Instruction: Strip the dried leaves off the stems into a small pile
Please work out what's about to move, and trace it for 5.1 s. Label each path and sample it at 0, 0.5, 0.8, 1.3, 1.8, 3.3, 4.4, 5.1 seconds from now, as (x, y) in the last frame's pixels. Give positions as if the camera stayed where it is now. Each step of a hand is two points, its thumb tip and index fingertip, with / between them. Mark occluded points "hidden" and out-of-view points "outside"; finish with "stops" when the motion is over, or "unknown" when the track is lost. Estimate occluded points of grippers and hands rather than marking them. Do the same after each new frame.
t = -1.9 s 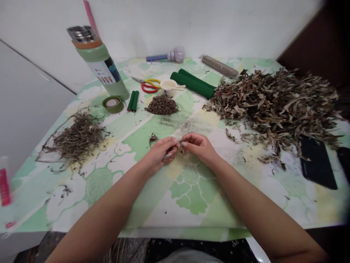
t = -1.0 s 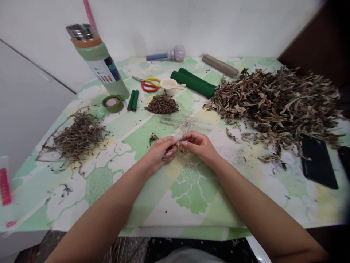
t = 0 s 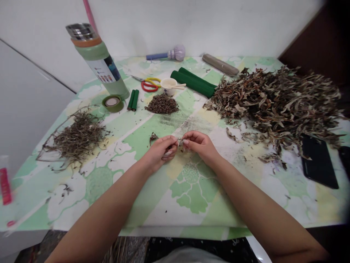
left hand: (178, 139)/(176, 145) (179, 139)/(177, 146) (178, 139)/(177, 146) (179, 140)/(177, 146) (179, 139)/(177, 146) (178, 139)/(176, 145) (66, 119)/(74, 118) (177, 142)/(174, 140)

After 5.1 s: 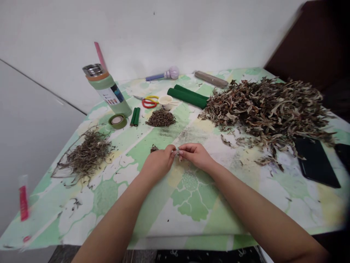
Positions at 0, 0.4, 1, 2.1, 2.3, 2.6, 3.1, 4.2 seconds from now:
left hand: (175, 152)/(173, 150) (174, 151)/(171, 152) (175, 156)/(177, 152) (175, 154)/(175, 152) (176, 152)/(176, 156) (174, 148)/(176, 152) (173, 146)/(176, 151) (173, 149)/(173, 154)
right hand: (178, 153)/(176, 153) (178, 153)/(176, 154) (177, 154)/(177, 154) (178, 154)/(177, 155) (178, 154)/(177, 155) (179, 153)/(177, 153) (179, 152)/(175, 145) (179, 152)/(175, 146)

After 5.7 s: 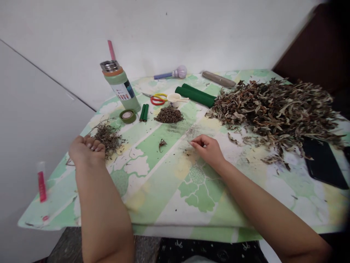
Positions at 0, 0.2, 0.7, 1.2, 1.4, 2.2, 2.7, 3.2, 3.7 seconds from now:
left hand: (81, 135)/(90, 134) (94, 125)/(109, 118) (173, 135)/(189, 140) (185, 148)/(188, 138) (187, 150)/(187, 139) (184, 143)/(184, 141) (182, 142)/(180, 148) (181, 146)/(186, 136) (183, 146)/(186, 143)
right hand: (191, 143)/(195, 147) (191, 142)/(196, 148) (189, 148)/(184, 143) (188, 144)/(186, 145) (189, 144)/(185, 142) (190, 145)/(186, 144) (189, 147)/(186, 145) (190, 144)/(188, 142) (190, 143)/(188, 142)

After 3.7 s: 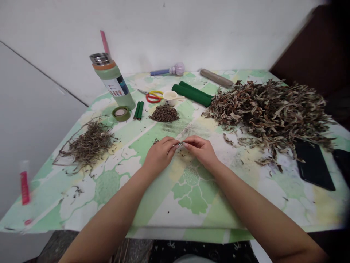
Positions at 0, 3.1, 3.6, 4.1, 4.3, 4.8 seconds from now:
small dried leafy sprig: (180, 145) (169, 148) (183, 148) stops
left hand: (177, 146)/(181, 143) (179, 146)/(180, 144) (182, 149)/(183, 149) stops
right hand: (184, 144)/(183, 143) (179, 140)/(174, 136) (184, 144)/(187, 152) (187, 143)/(183, 145) (186, 147)/(183, 147) (186, 146)/(186, 150)

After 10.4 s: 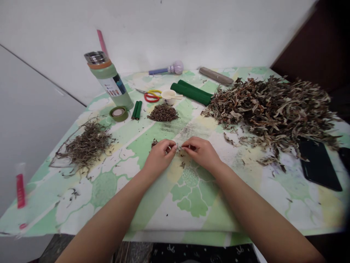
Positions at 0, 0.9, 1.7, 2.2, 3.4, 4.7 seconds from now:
small dried leafy sprig: (179, 148) (170, 149) (180, 146) (178, 147) (179, 148) (180, 150)
left hand: (176, 146)/(176, 148) (169, 139)/(171, 151) (179, 143)/(183, 152) (178, 143)/(177, 152) (177, 147)/(176, 152) (178, 147)/(176, 153)
right hand: (184, 148)/(181, 148) (186, 156)/(178, 153) (185, 145)/(184, 146) (185, 141)/(185, 144) (181, 150)/(181, 152) (183, 151)/(182, 150)

